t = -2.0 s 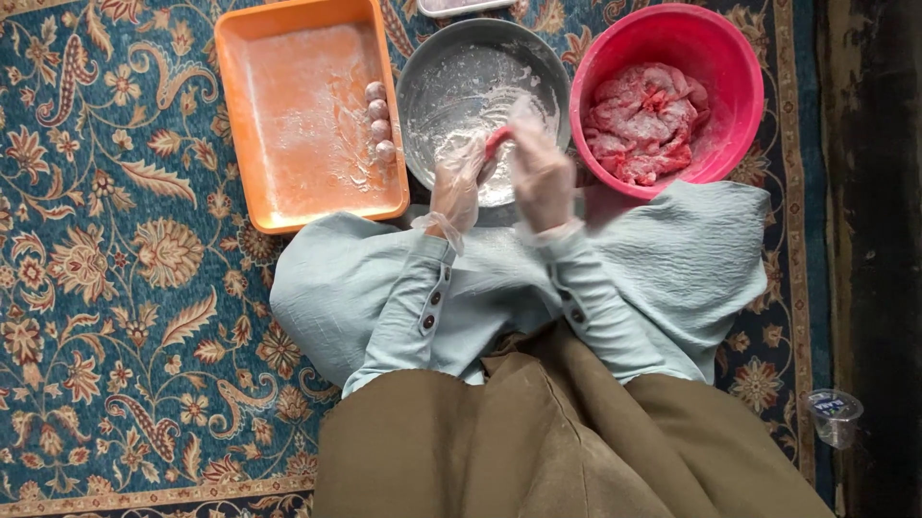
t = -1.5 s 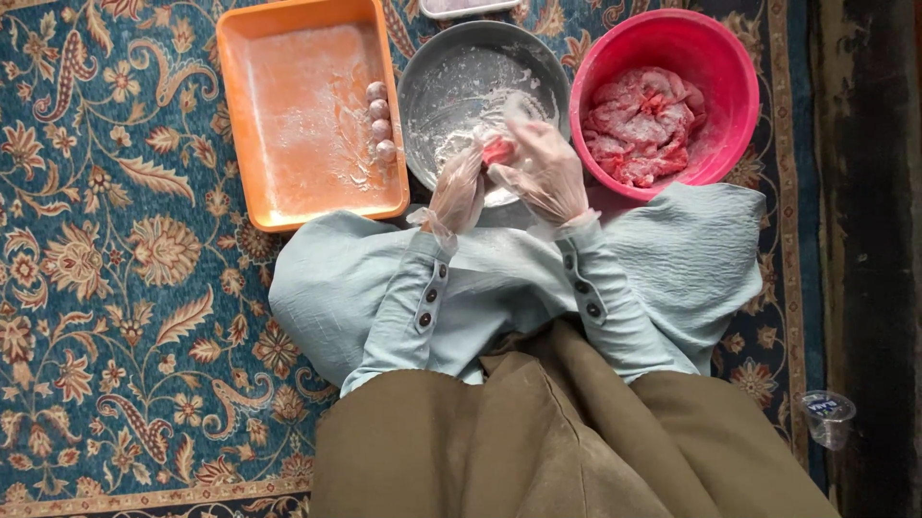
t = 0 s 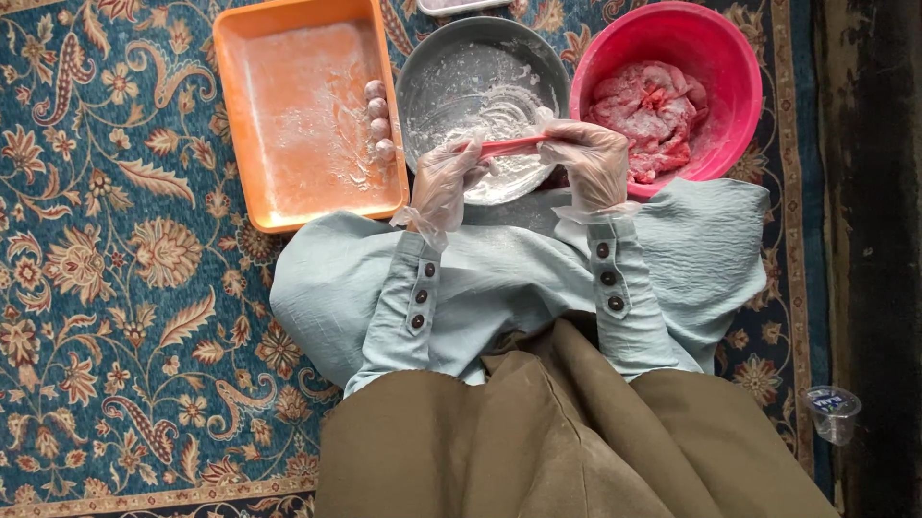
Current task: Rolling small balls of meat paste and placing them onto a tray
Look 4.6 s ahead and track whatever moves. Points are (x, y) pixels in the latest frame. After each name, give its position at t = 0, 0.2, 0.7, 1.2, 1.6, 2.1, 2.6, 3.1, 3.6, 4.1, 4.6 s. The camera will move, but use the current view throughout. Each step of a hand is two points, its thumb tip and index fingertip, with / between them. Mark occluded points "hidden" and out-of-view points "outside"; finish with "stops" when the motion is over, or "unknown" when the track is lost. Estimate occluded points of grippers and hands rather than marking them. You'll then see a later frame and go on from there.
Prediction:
small piece of pink meat paste: (509, 144) (513, 141) (484, 147) (500, 151) (500, 150) (510, 159) (534, 131) (518, 144) (516, 147) (508, 154) (493, 169)
left hand: (476, 141)/(479, 144) (473, 138)/(476, 140) (480, 136)/(493, 137) (478, 144)/(502, 130) (511, 153)/(504, 132) (500, 148)/(499, 154) (471, 143)/(473, 146) (485, 190)/(476, 179) (489, 160)/(479, 175) (505, 149)/(500, 139) (478, 159)/(478, 163)
right hand: (534, 146)/(543, 131) (548, 144)/(551, 129) (488, 165)/(484, 138) (488, 165)/(498, 136) (498, 161)/(495, 130) (521, 158)/(524, 141) (547, 132)/(549, 116) (529, 143)/(532, 131) (525, 147)/(530, 130) (500, 164)/(500, 135) (507, 168)/(508, 154)

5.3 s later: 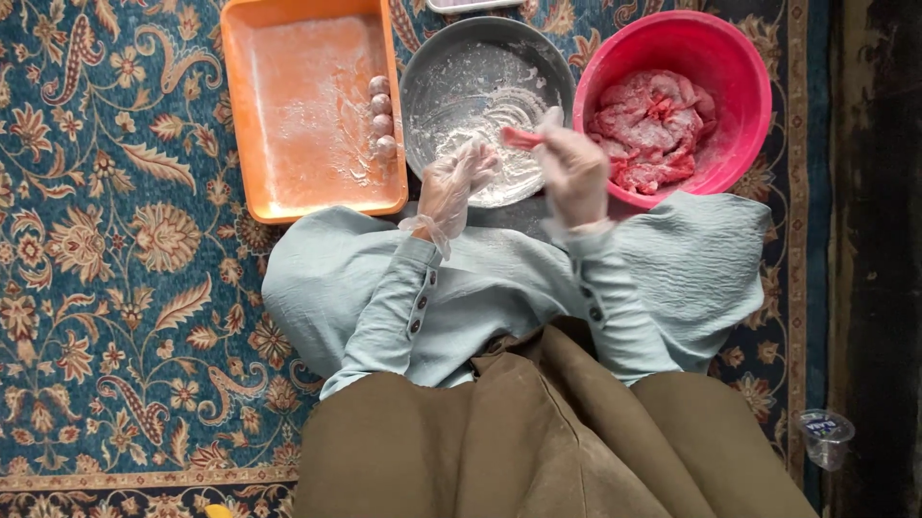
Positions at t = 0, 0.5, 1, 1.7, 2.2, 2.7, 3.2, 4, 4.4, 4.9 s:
small piece of pink meat paste: (520, 138) (511, 159) (504, 159) (493, 159) (501, 152) (512, 156) (522, 147) (510, 148) (507, 149) (493, 157)
left hand: (476, 142)/(486, 145) (488, 153)/(495, 145) (493, 160)/(498, 144) (503, 157)/(504, 158) (491, 149)/(489, 148) (493, 150)/(492, 151) (495, 146)/(497, 144) (494, 150)/(503, 145) (495, 143)/(510, 143) (510, 150)/(508, 157)
right hand: (534, 146)/(533, 135) (532, 153)/(532, 132) (497, 180)/(490, 147) (517, 171)/(507, 157) (507, 157)/(513, 123) (529, 156)/(534, 136) (550, 147)/(549, 133) (522, 142)/(515, 143) (498, 166)/(499, 122) (509, 167)/(508, 153)

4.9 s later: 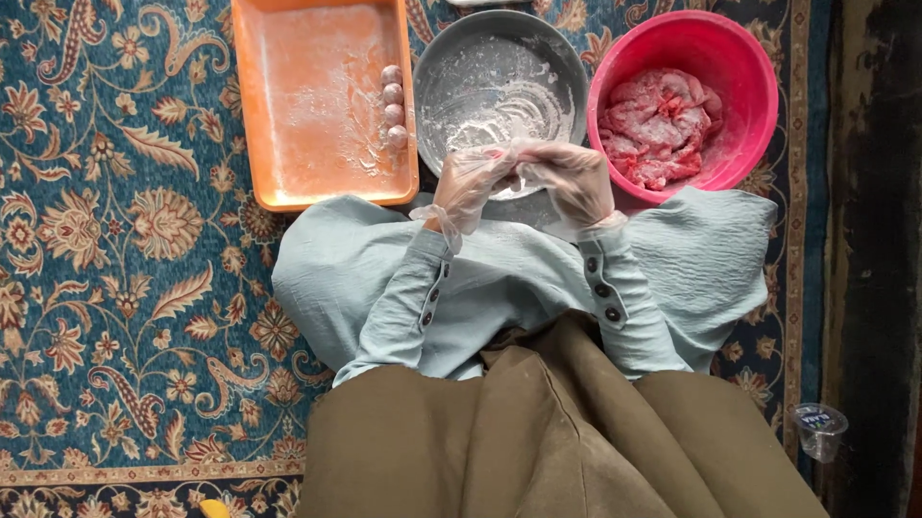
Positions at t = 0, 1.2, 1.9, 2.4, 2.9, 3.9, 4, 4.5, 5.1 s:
small piece of pink meat paste: (503, 155) (501, 157) (507, 157) (512, 157) (533, 163) (526, 174) (514, 164) (519, 161) (538, 162)
left hand: (520, 148)/(517, 155) (495, 144)/(489, 135) (512, 160)/(510, 160) (518, 153)/(515, 149) (514, 153)/(513, 149) (531, 158)/(530, 148) (528, 167)/(526, 158) (527, 160)/(524, 157) (521, 156)/(520, 155)
right hand: (518, 166)/(517, 152) (528, 161)/(509, 144) (505, 170)/(490, 143) (519, 170)/(522, 156) (558, 174)/(563, 157) (508, 179)/(509, 160) (506, 179)/(499, 160) (532, 173)/(534, 158) (565, 173)/(575, 152)

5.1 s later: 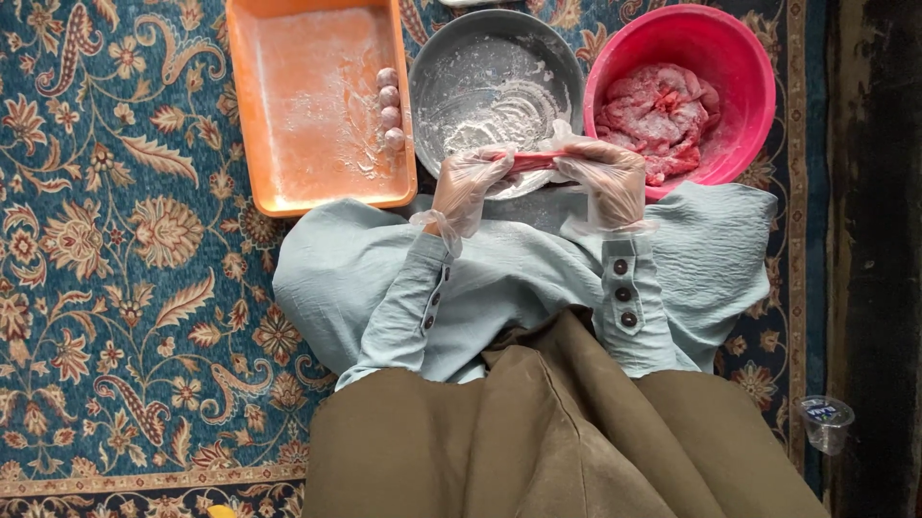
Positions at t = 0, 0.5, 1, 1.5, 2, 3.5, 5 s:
small piece of pink meat paste: (530, 160) (514, 148) (508, 152) (523, 149) (525, 162) (515, 173) hidden
left hand: (511, 154)/(511, 153) (506, 145)/(510, 140) (513, 173)/(510, 135) (512, 145)/(529, 152) (523, 158)/(522, 153) (515, 165)/(521, 167) (524, 155)/(524, 142)
right hand: (557, 170)/(567, 148) (528, 159)/(510, 143) (500, 166)/(515, 134) (510, 159)/(518, 140) (533, 167)/(543, 150) (505, 196)/(504, 153) (526, 177)/(515, 144)

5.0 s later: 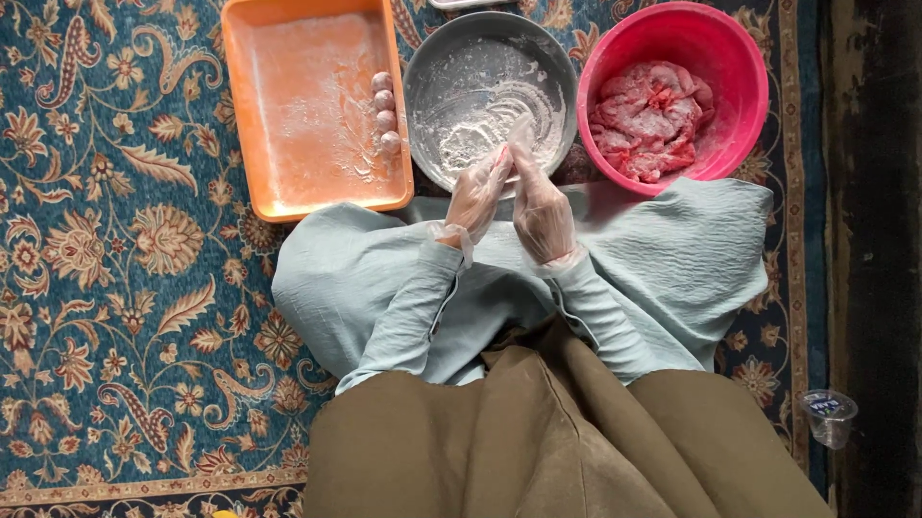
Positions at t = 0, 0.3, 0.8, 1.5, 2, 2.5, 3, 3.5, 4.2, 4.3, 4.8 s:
small piece of pink meat paste: hidden (516, 159) (527, 161) (519, 171) (539, 170) (527, 153) (520, 166) (513, 179) (510, 169) (513, 170) (530, 171)
left hand: (521, 158)/(521, 144) (503, 147)/(521, 167) (518, 170)/(525, 156) (528, 179)/(529, 171) (518, 168)/(517, 163) (510, 155)/(510, 150) (518, 157)/(534, 164) (514, 164)/(523, 166) (526, 167)/(528, 165) (528, 170)/(530, 167) (513, 164)/(515, 162)
right hand: (523, 179)/(511, 147) (510, 169)/(515, 142) (523, 169)/(524, 152) (519, 184)/(525, 171) (564, 177)/(567, 156) (531, 163)/(529, 147) (505, 175)/(507, 160) (508, 188)/(502, 160) (513, 181)/(508, 167) (516, 179)/(513, 170) (559, 175)/(557, 162)

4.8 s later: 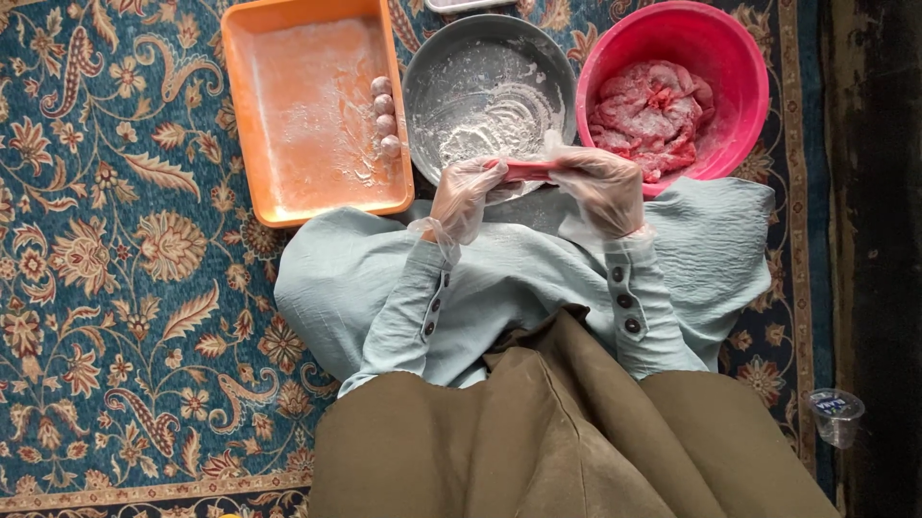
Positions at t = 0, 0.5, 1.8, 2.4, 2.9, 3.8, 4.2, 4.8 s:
small piece of pink meat paste: (526, 170) (516, 155) (523, 162) (540, 167) (509, 158) hidden hidden hidden
left hand: (509, 162)/(512, 160) (501, 152)/(502, 148) (523, 171)/(518, 158) (512, 163)/(508, 158) (502, 143)/(519, 144) (506, 164)/(536, 153) (447, 148)/(499, 126) (485, 170)/(500, 136)
right hand: (555, 173)/(553, 160) (532, 163)/(534, 145) (522, 170)/(523, 157) (566, 172)/(575, 150) (514, 174)/(510, 151) (517, 159)/(514, 157) (477, 205)/(473, 181) (472, 169)/(486, 107)

